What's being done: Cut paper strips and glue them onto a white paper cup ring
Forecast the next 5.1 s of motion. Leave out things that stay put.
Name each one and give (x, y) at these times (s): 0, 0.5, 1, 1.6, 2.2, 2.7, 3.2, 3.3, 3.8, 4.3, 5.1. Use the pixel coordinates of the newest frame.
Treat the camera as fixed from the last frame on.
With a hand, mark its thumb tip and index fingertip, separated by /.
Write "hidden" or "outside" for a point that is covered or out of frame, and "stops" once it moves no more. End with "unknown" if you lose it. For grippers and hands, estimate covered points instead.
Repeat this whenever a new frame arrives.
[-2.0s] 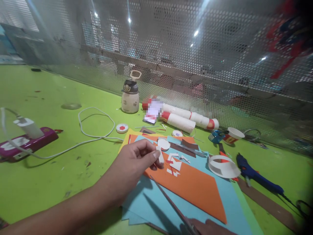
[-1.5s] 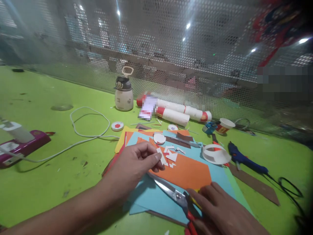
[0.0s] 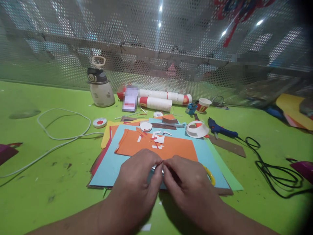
left hand: (159, 166)/(162, 169) (160, 154)/(159, 162) (161, 154)/(158, 160) (162, 156)/(157, 163) (162, 158)/(158, 165) (162, 162)/(160, 169) (162, 161)/(160, 168) (162, 160)/(160, 169) (163, 161)/(160, 169) (163, 162)/(160, 169) (163, 160)/(160, 167)
right hand: (167, 167)/(165, 177) (170, 162)/(172, 173) (167, 158)/(161, 162) (164, 164)/(161, 170) (164, 168)/(158, 171) (165, 171)/(158, 174) (165, 172)/(159, 177) (165, 171)/(160, 177) (163, 171)/(158, 175) (164, 174)/(158, 176) (165, 174)/(160, 175)

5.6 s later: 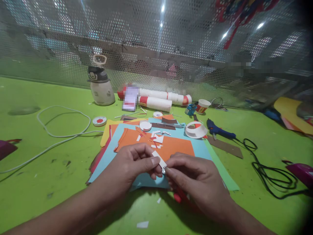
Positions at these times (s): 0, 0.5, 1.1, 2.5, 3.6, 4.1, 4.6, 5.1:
small white fringed paper piece: (159, 160) (160, 160) (155, 154) (159, 161) (161, 164) (156, 156) (157, 159) (155, 151)
left hand: (163, 160)/(159, 166) (162, 159)/(160, 166) (158, 154)/(154, 160) (162, 161)/(159, 168) (163, 162)/(160, 169) (158, 154)/(153, 160) (161, 157)/(157, 163) (159, 150)/(154, 156)
right hand: (163, 173)/(158, 171) (164, 170)/(164, 175) (165, 187)/(177, 198) (166, 170)/(158, 175) (166, 174)/(170, 180) (166, 179)/(172, 184) (163, 172)/(167, 175) (183, 182)/(178, 182)

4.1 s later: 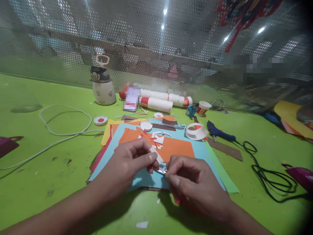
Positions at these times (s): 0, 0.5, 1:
right hand: (167, 178)/(172, 184) (164, 171)/(168, 175) (183, 182)/(179, 182)

